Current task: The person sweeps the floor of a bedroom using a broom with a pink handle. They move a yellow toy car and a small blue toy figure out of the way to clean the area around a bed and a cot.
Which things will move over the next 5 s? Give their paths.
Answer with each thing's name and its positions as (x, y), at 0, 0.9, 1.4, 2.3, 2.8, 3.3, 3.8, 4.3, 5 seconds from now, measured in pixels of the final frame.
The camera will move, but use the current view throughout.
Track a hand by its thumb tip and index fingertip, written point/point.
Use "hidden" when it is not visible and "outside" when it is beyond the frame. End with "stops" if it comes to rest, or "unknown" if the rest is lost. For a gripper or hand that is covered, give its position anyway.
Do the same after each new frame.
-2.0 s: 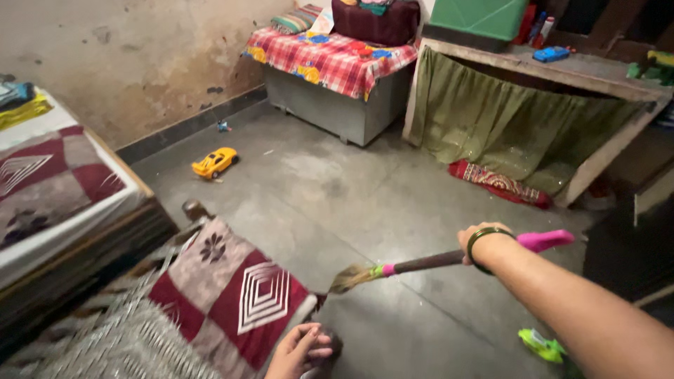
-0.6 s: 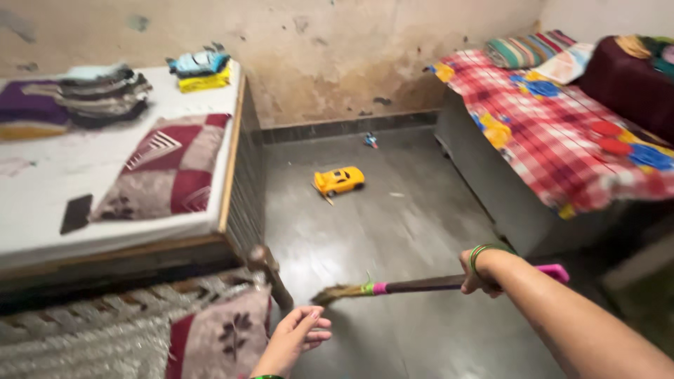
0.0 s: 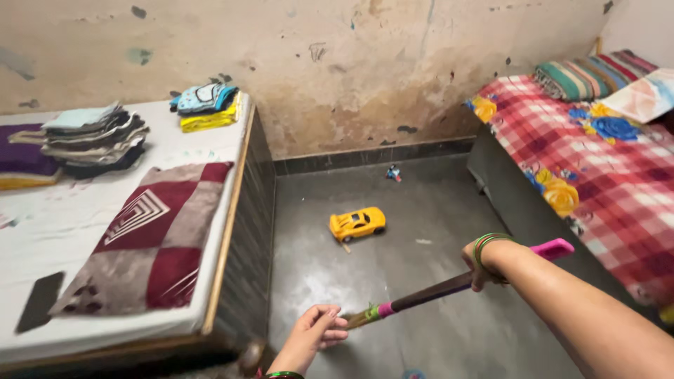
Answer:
grass broom with pink handle: (437, 291) (499, 202) (492, 183) (483, 203) (473, 191) (442, 168) (395, 165) (402, 196) (333, 182)
small blue toy figure: (393, 173) (393, 173) (393, 173) (393, 173) (393, 173) (393, 173) (406, 182) (436, 223) (454, 240)
left hand: (330, 313)/(337, 313) (384, 187)/(387, 191) (376, 155)/(380, 161) (408, 151)/(410, 157) (408, 143)/(410, 148) (385, 130)/(388, 136) (341, 129)/(344, 136) (334, 147)/(338, 153) (328, 161)/(334, 168)
right hand: (479, 289)/(480, 272) (534, 203)/(536, 193) (508, 192)/(522, 199) (484, 216)/(488, 222) (477, 202)/(479, 205) (444, 175)/(448, 176) (394, 171)/(392, 176) (391, 195)/(390, 200) (334, 182)/(334, 184)

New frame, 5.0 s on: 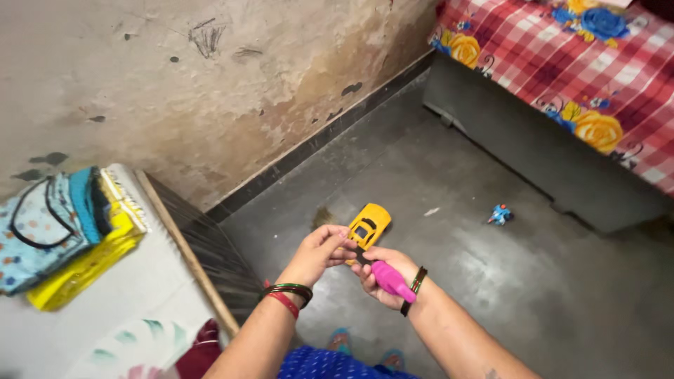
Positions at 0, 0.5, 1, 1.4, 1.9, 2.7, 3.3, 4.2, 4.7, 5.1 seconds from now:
grass broom with pink handle: (361, 256) (402, 262) (516, 292) (454, 334) (453, 341) (556, 330) (532, 267) (528, 260) (429, 185) (417, 145)
yellow toy car: (365, 228) (385, 233) (503, 274) outside outside outside outside outside hidden hidden
small blue toy figure: (499, 215) (499, 215) (499, 215) (499, 215) (499, 215) (499, 215) (518, 218) (645, 290) (645, 290) hidden
left hand: (341, 232)/(348, 232) (347, 228)/(353, 228) (384, 258)/(389, 260) (390, 263)/(396, 262) (378, 263)/(385, 263) (467, 287)/(468, 290) (419, 257)/(418, 259) (450, 229)/(452, 234) (330, 137)/(338, 141) (331, 100)/(338, 107)
right hand: (366, 257)/(362, 257) (415, 269)/(409, 277) (501, 307)/(503, 293) outside/(469, 353) (482, 375)/(468, 349) (570, 371)/(558, 345) (535, 277)/(533, 268) (524, 273)/(521, 276) (422, 199)/(424, 202) (405, 154)/(406, 158)

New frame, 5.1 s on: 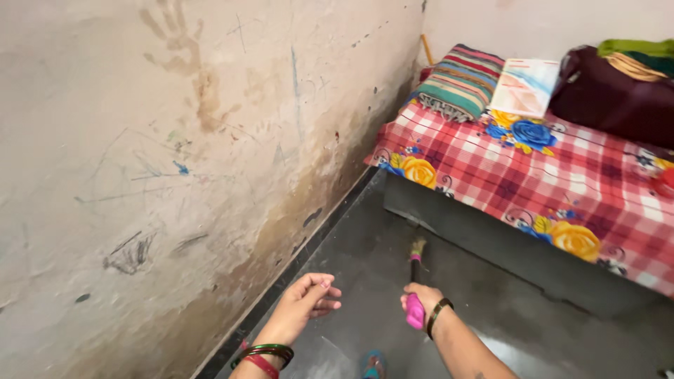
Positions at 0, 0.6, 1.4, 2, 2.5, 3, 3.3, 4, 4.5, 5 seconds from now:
grass broom with pink handle: (416, 275) (388, 223) (372, 220) (370, 205) (387, 186) (394, 172) (404, 158) (411, 162) (416, 160) (424, 156)
left hand: (322, 282)/(330, 281) (333, 210)/(338, 213) (336, 175)/(341, 177) (331, 171)/(335, 175) (352, 149)/(354, 154) (365, 127)/(367, 132) (364, 135)/(365, 139) (366, 136)/(367, 141) (373, 119)/(376, 123) (371, 138)/(373, 145)
right hand: (405, 288)/(407, 292) (381, 236)/(382, 241) (360, 209)/(357, 212) (365, 196)/(365, 201) (386, 180)/(385, 186) (394, 162)/(394, 166) (398, 149)/(399, 152) (402, 151)/(403, 153) (405, 171)/(415, 164) (416, 170)/(418, 171)

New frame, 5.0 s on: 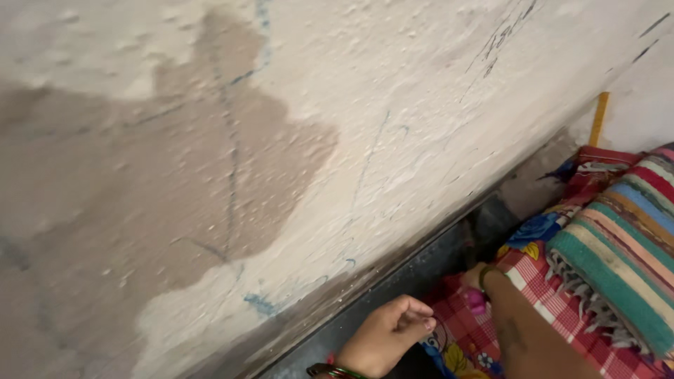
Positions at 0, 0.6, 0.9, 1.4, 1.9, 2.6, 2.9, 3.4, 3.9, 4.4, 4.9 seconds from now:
grass broom with pink handle: (473, 268) (423, 350) outside outside outside outside outside outside outside outside outside
left hand: (431, 322)/(426, 319) outside outside outside outside outside outside outside outside outside outside
right hand: (454, 286)/(455, 282) outside/(421, 363) outside outside outside outside outside outside outside outside outside

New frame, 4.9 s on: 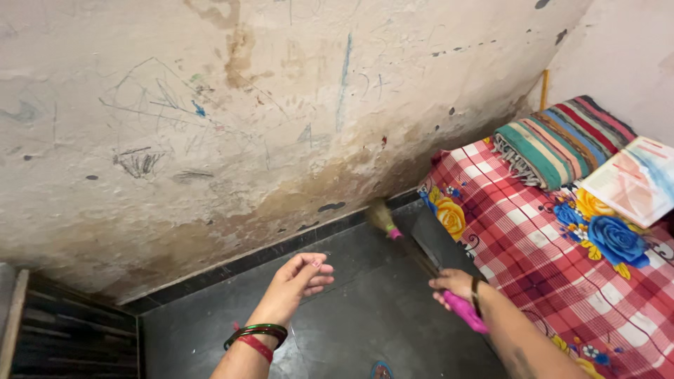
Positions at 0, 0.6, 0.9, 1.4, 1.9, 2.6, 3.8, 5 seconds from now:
grass broom with pink handle: (423, 261) (444, 286) (400, 290) (425, 311) (339, 347) (237, 331) (342, 282) (413, 314)
left hand: (315, 261)/(323, 260) (311, 275)/(319, 271) (264, 285)/(276, 279) (262, 297)/(276, 288) (193, 341)/(209, 326) outside outside/(211, 372) outside
right hand: (430, 284)/(432, 283) (453, 311)/(457, 296) (417, 317)/(417, 299) (444, 341)/(442, 316) (368, 369)/(356, 336) (282, 332)/(256, 313) (364, 284)/(361, 283) (431, 330)/(435, 332)

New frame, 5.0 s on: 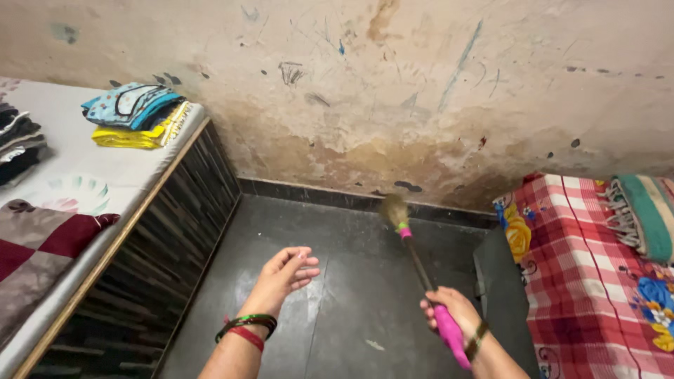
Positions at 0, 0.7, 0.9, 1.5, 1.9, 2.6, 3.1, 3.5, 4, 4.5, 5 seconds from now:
grass broom with pink handle: (422, 273) (443, 306) (492, 332) (502, 335) (519, 346) (496, 333) (487, 319) (459, 264) (462, 254) (484, 278) (486, 310)
left hand: (301, 254)/(308, 253) (315, 270)/(324, 268) (327, 278)/(334, 275) (381, 264)/(386, 264) (368, 266)/(372, 265) (357, 269)/(360, 268) (364, 274)/(367, 274) (517, 299)/(520, 276) (614, 338)/(629, 361) (457, 271)/(440, 270) (363, 275)/(361, 269)
right hand: (431, 294)/(434, 299) (448, 340)/(457, 327) (476, 349)/(480, 353) outside/(531, 360) outside/(537, 372) outside/(530, 376) (506, 338)/(509, 339) (483, 313)/(485, 309) (496, 350)/(495, 343) (503, 332)/(504, 320) (484, 338)/(488, 343)

